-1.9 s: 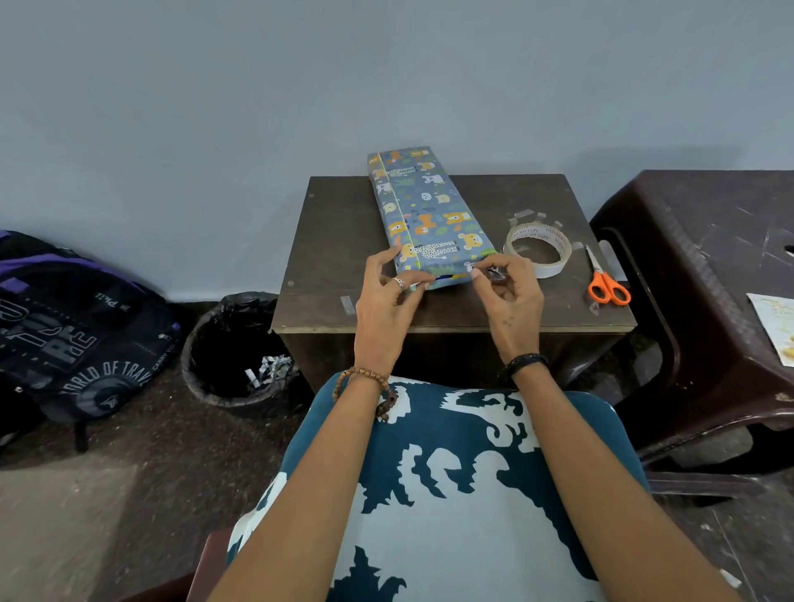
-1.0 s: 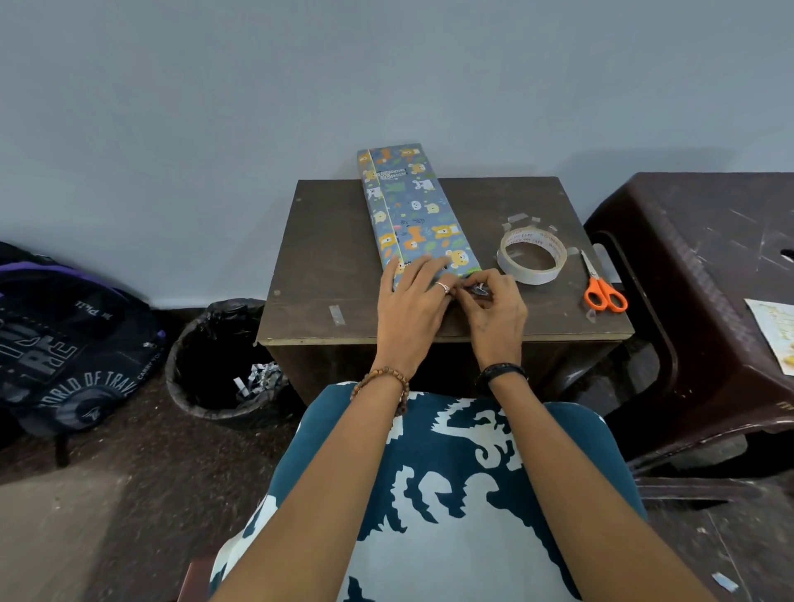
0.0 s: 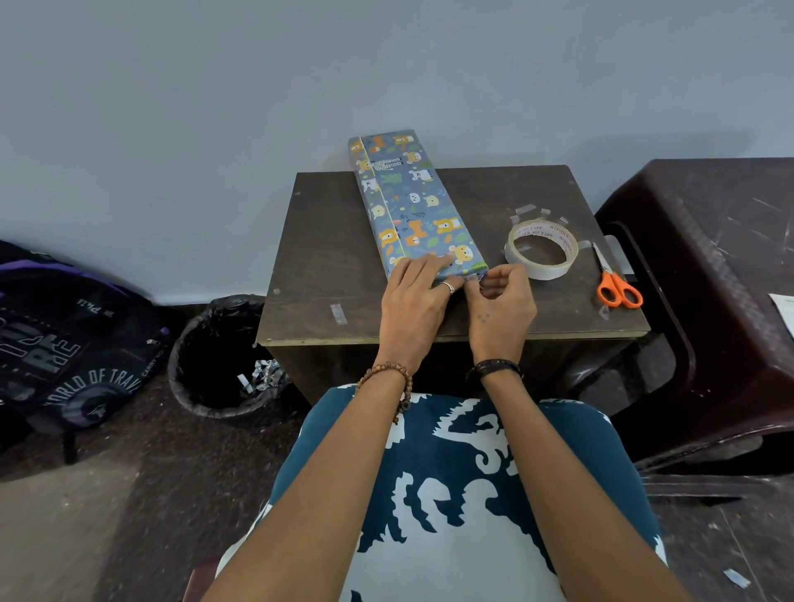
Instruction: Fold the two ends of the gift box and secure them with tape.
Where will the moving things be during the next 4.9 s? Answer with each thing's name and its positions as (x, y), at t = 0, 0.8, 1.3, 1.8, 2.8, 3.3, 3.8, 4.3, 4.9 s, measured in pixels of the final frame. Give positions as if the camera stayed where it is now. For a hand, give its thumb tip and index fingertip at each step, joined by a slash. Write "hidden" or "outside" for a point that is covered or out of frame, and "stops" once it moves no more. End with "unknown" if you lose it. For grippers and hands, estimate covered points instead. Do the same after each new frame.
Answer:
gift box in blue animal-print paper: (412, 204) (410, 203) (408, 204) (406, 205) (397, 206) stops
roll of clear tape: (541, 248) (541, 248) (541, 248) (541, 248) (533, 246) (550, 253) (566, 260) (564, 259) (542, 231)
left hand: (448, 289)/(454, 279) (449, 285)/(453, 278) (448, 295)/(453, 290) (447, 294)/(455, 289) (440, 301)/(462, 274) stops
right hand: (471, 274)/(486, 275) (468, 278)/(502, 259) (472, 297)/(490, 256) (481, 305)/(499, 253) (537, 274)/(543, 238) (500, 223)/(531, 215) (522, 235)/(533, 227) (514, 243)/(519, 230) (496, 271)/(494, 263)

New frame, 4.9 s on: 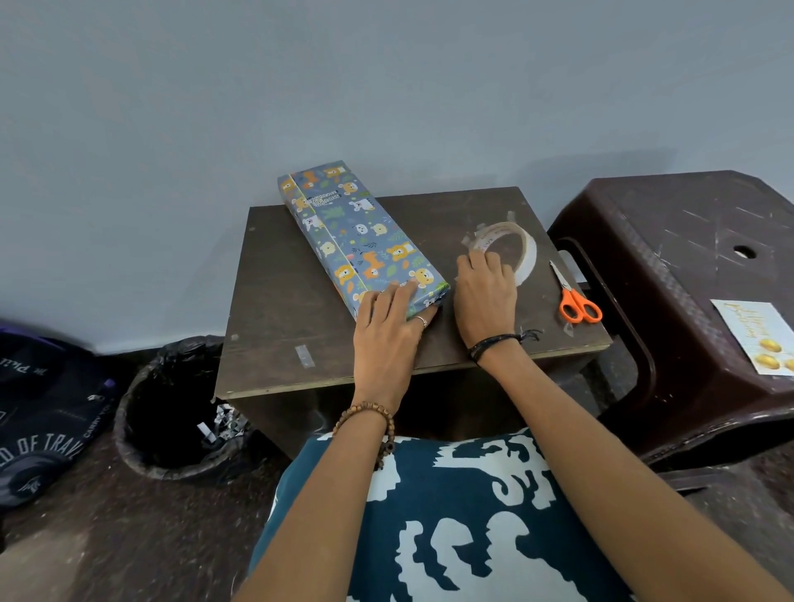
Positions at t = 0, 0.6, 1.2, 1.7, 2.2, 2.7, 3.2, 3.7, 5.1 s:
gift box in blue animal-print paper: (357, 235) (358, 234) (359, 236) (360, 235) (361, 235) (360, 235) (358, 235) (356, 235) (327, 254)
roll of clear tape: (504, 253) (524, 278) (515, 279) stops
left hand: (409, 329)/(429, 302) (407, 325)/(428, 302) (404, 322)/(427, 307) (411, 322)/(425, 307) (412, 323)/(426, 304) (411, 317)/(424, 302) (411, 317)/(425, 304) (405, 314)/(429, 295) (453, 297)/(431, 238)
right hand: (464, 294)/(461, 288) (475, 293)/(470, 269) (456, 303)/(455, 305) (445, 298)/(442, 304) (439, 291)/(437, 301) (440, 290)/(440, 298) (435, 287)/(444, 282) (439, 287)/(440, 293) (447, 263)/(443, 247)

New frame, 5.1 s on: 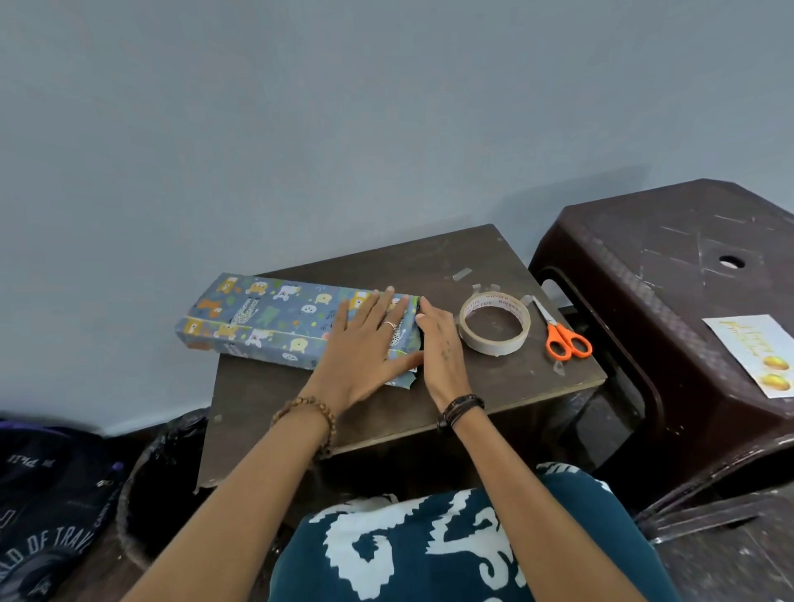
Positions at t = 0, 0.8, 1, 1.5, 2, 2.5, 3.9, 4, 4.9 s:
gift box in blue animal-print paper: (300, 323) (295, 333) (294, 333) (293, 335) (300, 330) (300, 331) (315, 330) stops
left hand: (429, 352)/(405, 291) (419, 344)/(416, 291) (419, 342)/(415, 288) (408, 360)/(421, 348) (411, 367)/(415, 360) (413, 371)/(414, 346) (425, 371)/(449, 337) (424, 376)/(441, 344) (434, 363)/(445, 340)
right hand: (422, 316)/(418, 298) (453, 289)/(449, 274) (466, 295)/(485, 290) (419, 380)/(414, 365) (423, 389)/(426, 373) (414, 375)/(419, 364) (439, 371)/(453, 353) (440, 371)/(452, 351) (436, 354)/(432, 360)

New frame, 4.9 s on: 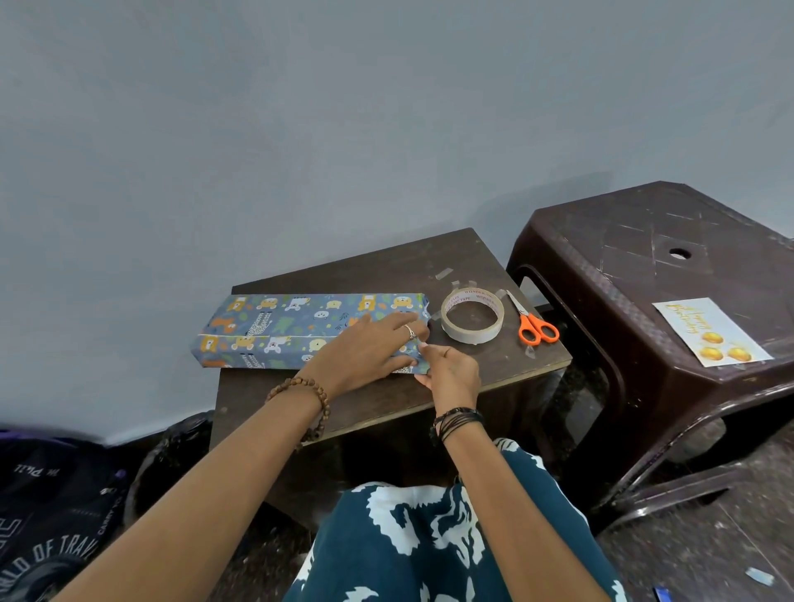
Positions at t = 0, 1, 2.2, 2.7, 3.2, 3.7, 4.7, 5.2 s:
left hand: (417, 350)/(427, 330) (425, 326)/(438, 311) (433, 328)/(439, 317) (432, 329)/(436, 321) (429, 333)/(435, 319) (436, 327)/(428, 325) (438, 336)/(433, 334) (440, 323)/(435, 324)
right hand: (420, 344)/(417, 349) (436, 340)/(435, 338) (437, 329)/(433, 334) (429, 344)/(431, 329) (435, 342)/(433, 339) (439, 337)/(441, 333) (435, 347)/(451, 337) (435, 340)/(451, 332)

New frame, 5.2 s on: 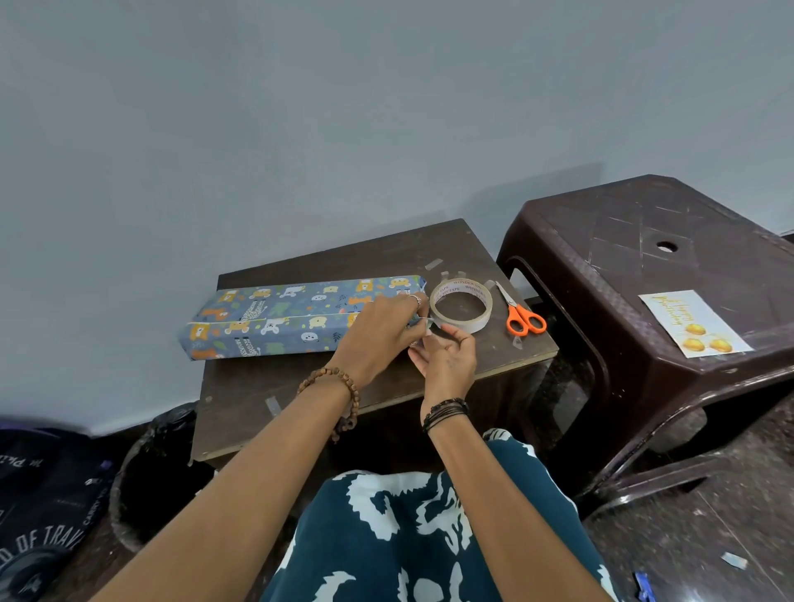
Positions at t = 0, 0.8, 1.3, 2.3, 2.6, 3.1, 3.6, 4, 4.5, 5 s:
gift box in blue animal-print paper: (303, 315) (304, 315) (304, 316) (295, 323) (291, 330) stops
roll of clear tape: (460, 305) (460, 305) (460, 305) (460, 305) (444, 313) (456, 310) (454, 303) (465, 306) (470, 298) (470, 298)
small strip of clear tape: hidden hidden hidden hidden hidden hidden hidden (443, 274) (449, 281) (437, 310)
left hand: (428, 313)/(423, 314) (432, 310)/(421, 306) (429, 311)/(426, 308) (414, 343)/(410, 311) (421, 341)/(410, 307) (420, 336)/(412, 305) (421, 337)/(409, 303) (422, 338)/(410, 304) (417, 318)/(405, 289) (417, 321)/(408, 293)
right hand: (423, 330)/(439, 322) (419, 327)/(421, 321) (418, 326)/(416, 324) (440, 262)/(452, 250) (442, 266)/(440, 259) (449, 270)/(450, 275) (448, 261)/(446, 269) (451, 267)/(447, 257) (454, 272)/(449, 270) (438, 305)/(439, 299)

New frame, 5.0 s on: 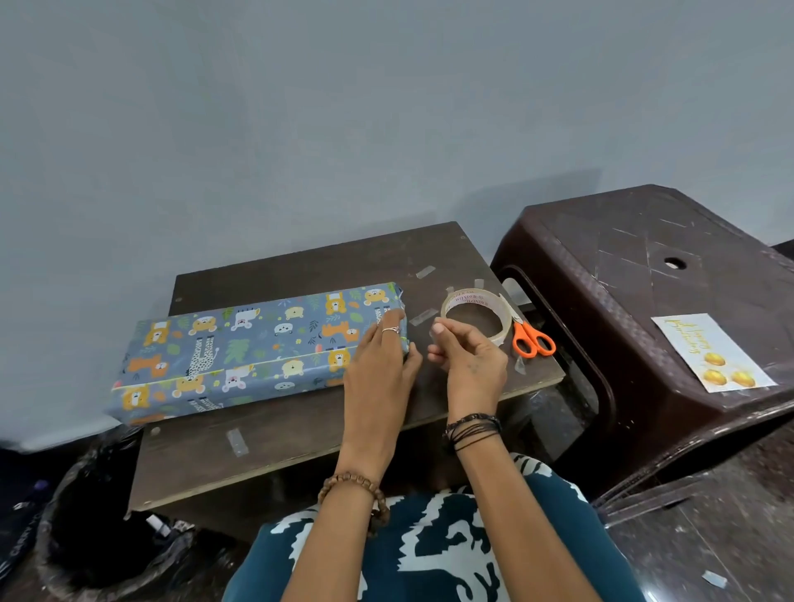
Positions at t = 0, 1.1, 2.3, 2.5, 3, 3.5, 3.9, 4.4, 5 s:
small strip of clear tape: (434, 329) (436, 330) (438, 333) (438, 332) (436, 324) (433, 320) (433, 342) (414, 345) hidden
left hand: (411, 341)/(400, 308) (406, 348)/(425, 326) (412, 347)/(425, 328) (412, 348)/(431, 320) (411, 350)/(425, 324) (409, 348)/(418, 323) (412, 347)/(410, 286) (412, 343)/(406, 285) (421, 328)/(402, 278)
right hand: (435, 323)/(438, 317) (432, 329)/(457, 306) (436, 334)/(453, 315) (434, 334)/(454, 315) (448, 323)/(458, 313) (438, 335)/(453, 317) (436, 344)/(457, 330) (416, 344)/(437, 322) (414, 359)/(418, 308)

